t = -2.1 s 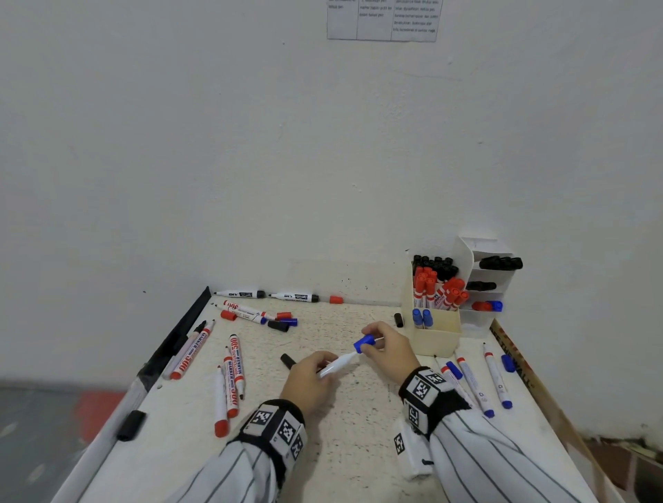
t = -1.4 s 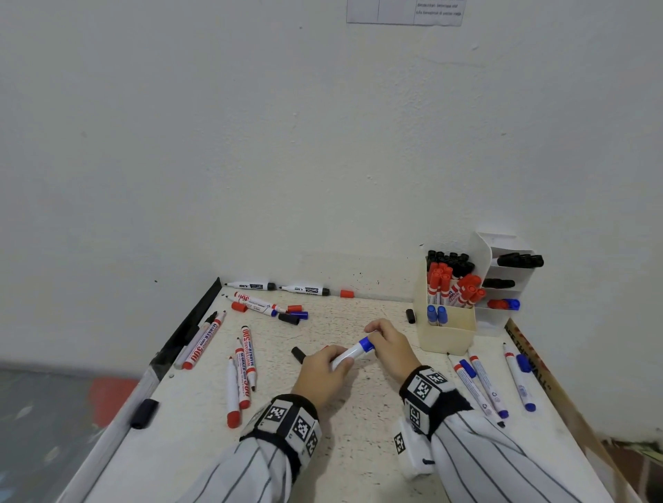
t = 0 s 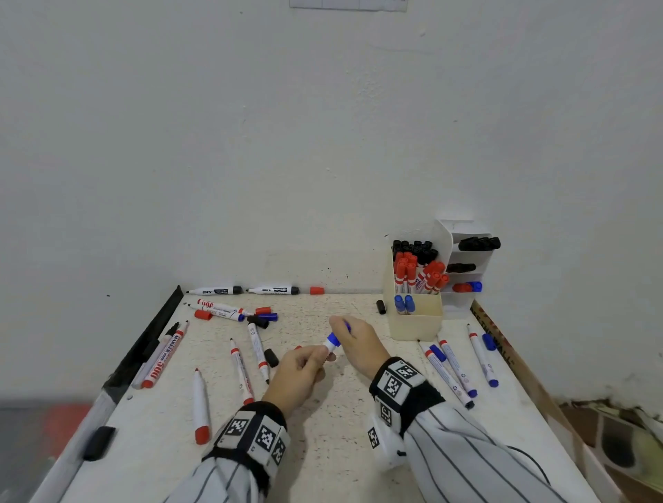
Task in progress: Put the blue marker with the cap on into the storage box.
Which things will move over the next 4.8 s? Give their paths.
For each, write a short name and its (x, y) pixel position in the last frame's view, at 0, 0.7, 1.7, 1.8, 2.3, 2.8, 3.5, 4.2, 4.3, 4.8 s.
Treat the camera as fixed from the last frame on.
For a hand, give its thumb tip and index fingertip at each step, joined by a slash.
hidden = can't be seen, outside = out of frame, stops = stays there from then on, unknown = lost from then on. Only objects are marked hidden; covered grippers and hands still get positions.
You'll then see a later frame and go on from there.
thick white marker with blue end: (327, 347) (327, 346) (324, 350) (323, 350) (321, 353) (320, 328) (425, 317) (480, 287) (471, 286) (471, 281)
large blue marker cap: (336, 337) (335, 337) (333, 343) (333, 342) (335, 341) (351, 323) (453, 282) (507, 287) (500, 285) (494, 279)
thick white marker with red end: (201, 408) (201, 408) (201, 408) (201, 408) (201, 408) hidden hidden (288, 328) stops
left hand: (324, 345)/(336, 359) (325, 345)/(333, 363) (328, 346)/(333, 362) (327, 346)/(331, 361) (329, 346)/(330, 334) (263, 359)/(250, 351) (264, 364)/(258, 384) (294, 328)/(282, 331) stops
right hand: (330, 317)/(340, 338) (330, 319)/(343, 337) (329, 322)/(345, 341) (330, 321)/(345, 341) (334, 319)/(346, 343) (345, 311)/(354, 332) (439, 274)/(437, 276) (503, 285)/(502, 280) (498, 283)/(498, 277) (487, 280)/(490, 268)

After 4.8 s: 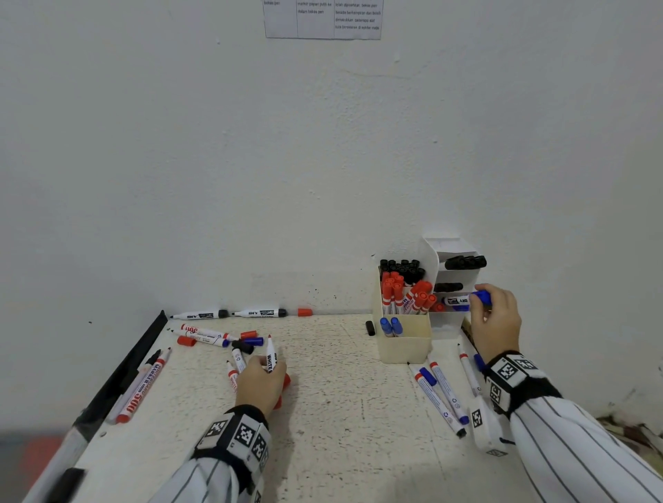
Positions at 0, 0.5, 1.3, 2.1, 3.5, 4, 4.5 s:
large blue marker cap: (481, 299) (472, 302) (459, 308) stops
thick white marker with red end: (271, 357) (265, 352) (173, 394) (185, 424) (129, 436) (91, 444) (119, 434)
large red marker cap: (286, 381) (286, 381) (286, 381) (303, 349) (283, 365) (271, 362) (278, 359)
left hand: (281, 357)/(269, 356) (278, 354)/(268, 354) (223, 382)/(228, 377) (253, 390)/(260, 376) (263, 380)/(273, 380) (255, 374)/(264, 392) (265, 375)/(268, 381)
right hand: (474, 300)/(476, 287) (461, 314)/(458, 302) (294, 360)/(277, 351) (301, 355)/(290, 340) (270, 343)/(278, 371) (258, 343)/(266, 365) (261, 340)/(276, 363)

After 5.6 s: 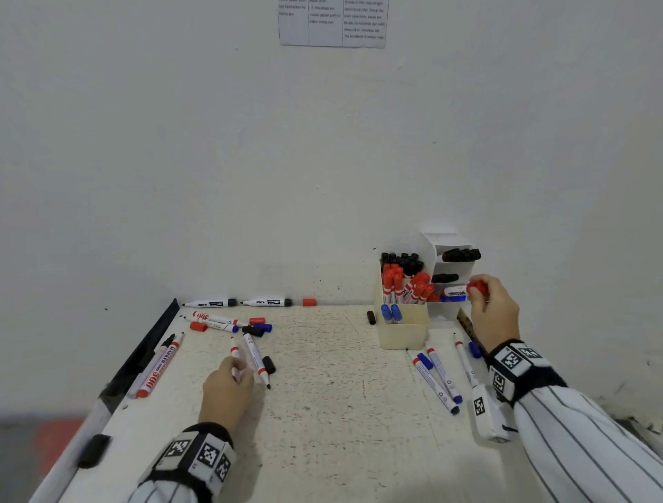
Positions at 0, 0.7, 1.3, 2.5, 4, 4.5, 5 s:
large red marker cap: (478, 288) (448, 299) (439, 298) hidden (435, 297) stops
slim red-labelled marker with red tip: (236, 358) (241, 352) (236, 358) (226, 351) (247, 351) (269, 356) (273, 348)
small red marker cap: (257, 320) (257, 320) (257, 320) (256, 321) (301, 307) (293, 337) (290, 331)
left hand: (247, 371)/(247, 367) (247, 365)/(249, 358) (243, 366)/(232, 351) (239, 364)/(230, 350) (253, 356)/(254, 351) (265, 362)/(271, 351) (272, 359)/(282, 365)
right hand: (475, 289)/(472, 280) (448, 303)/(451, 295) (447, 311)/(446, 296) (260, 322)/(254, 321) (301, 311)/(291, 307) (292, 329)/(290, 333) (283, 311)/(292, 331)

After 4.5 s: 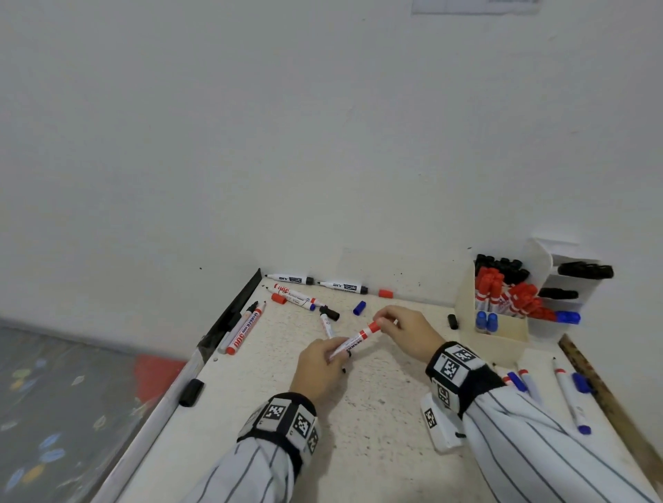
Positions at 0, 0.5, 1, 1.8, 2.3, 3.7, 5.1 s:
slim red-labelled marker with red tip: (353, 341) (362, 335) (394, 304) (490, 292) (485, 293) hidden hidden
slim red-labelled marker with black tip: (329, 330) (329, 330) (331, 334) (345, 375) (342, 339) (336, 338) (343, 341)
small red marker cap: (375, 327) (376, 320) (420, 273) (504, 269) (495, 273) hidden hidden
small black marker cap: (353, 346) (353, 346) (353, 346) (353, 346) (353, 346) (395, 320) (361, 323)
left hand: (346, 346)/(352, 337) (355, 345)/(365, 353) (352, 371)/(345, 341) (345, 370)/(358, 356) (342, 347)/(338, 354) (337, 345)/(336, 353) (351, 343)/(340, 336)
right hand: (375, 318)/(372, 322) (371, 299)/(380, 321) (415, 270)/(411, 273) (505, 271)/(495, 267) (494, 273)/(491, 268) (399, 321)/(393, 313) (355, 302)/(365, 326)

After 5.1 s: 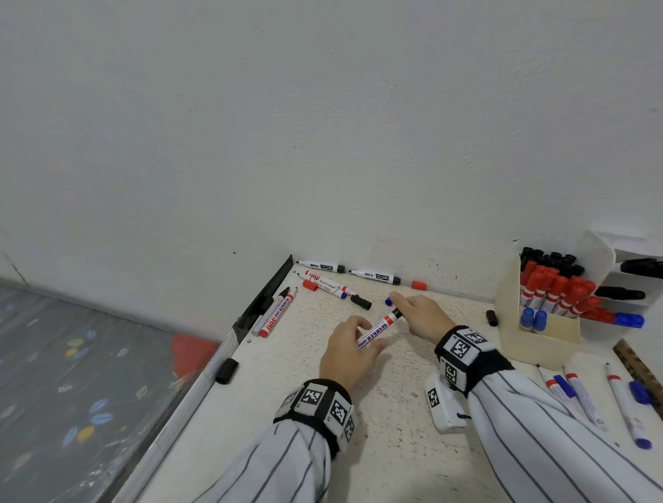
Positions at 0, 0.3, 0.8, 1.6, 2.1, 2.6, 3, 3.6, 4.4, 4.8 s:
slim red-labelled marker with black tip: (376, 331) (377, 328) (378, 327) (405, 311) (528, 268) (598, 243) (570, 238) (536, 252) hidden hidden
small black marker cap: (398, 313) (396, 314) (396, 311) (433, 279) (628, 236) outside outside (572, 216) (540, 234) hidden
large black marker cap: (227, 371) (227, 371) (227, 371) (224, 372) (291, 349) (351, 328) (374, 314) stops
left hand: (385, 333)/(374, 325) (364, 320)/(367, 325) (384, 328)/(387, 340) (286, 359)/(267, 346) (277, 364)/(269, 357) (360, 324)/(351, 330) (379, 316)/(371, 306) (378, 310)/(374, 306) (370, 312)/(366, 303) (370, 311)/(374, 308)
right hand: (389, 292)/(400, 317) (391, 295)/(393, 318) (389, 289)/(400, 310) (416, 268)/(414, 273) (556, 234)/(549, 231) (640, 217)/(633, 212) (606, 222)/(599, 219) (546, 236)/(551, 226) (515, 252)/(515, 243) (420, 252)/(411, 246)

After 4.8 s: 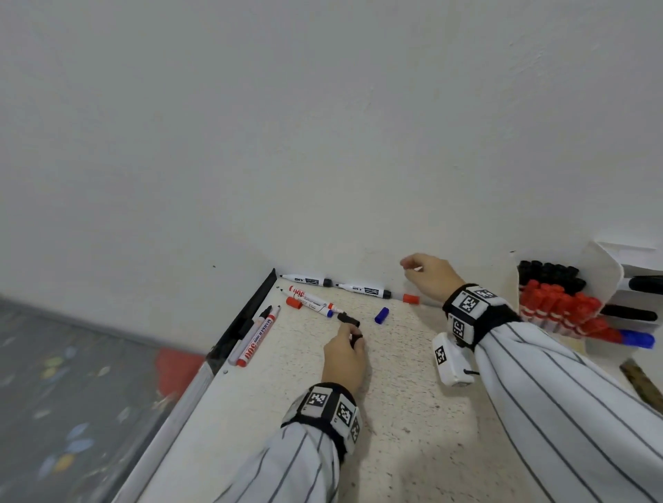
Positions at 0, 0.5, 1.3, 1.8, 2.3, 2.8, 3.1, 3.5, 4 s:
large black marker cap: (355, 339) (354, 339) (362, 344) (367, 348) (371, 349) (437, 350) (467, 356) (481, 377) (484, 382)
thick white marker with black end: (365, 289) (363, 294) (401, 314) (415, 329) (407, 349) (418, 395) (428, 364) (430, 371) (450, 375)
left hand: (357, 334)/(361, 330) (361, 335)/(361, 328) (373, 345)/(365, 333) (378, 348)/(375, 334) (380, 354)/(379, 331) (428, 341)/(414, 309) (434, 362)/(436, 368) (438, 370)/(437, 355) (455, 370)/(455, 408)
right hand: (410, 268)/(401, 260) (373, 301)/(374, 294) (414, 295)/(410, 302) (436, 317)/(424, 317) (416, 348)/(414, 342) (412, 368)/(412, 325) (446, 337)/(442, 336) (467, 339)/(458, 355) (462, 336)/(475, 370)

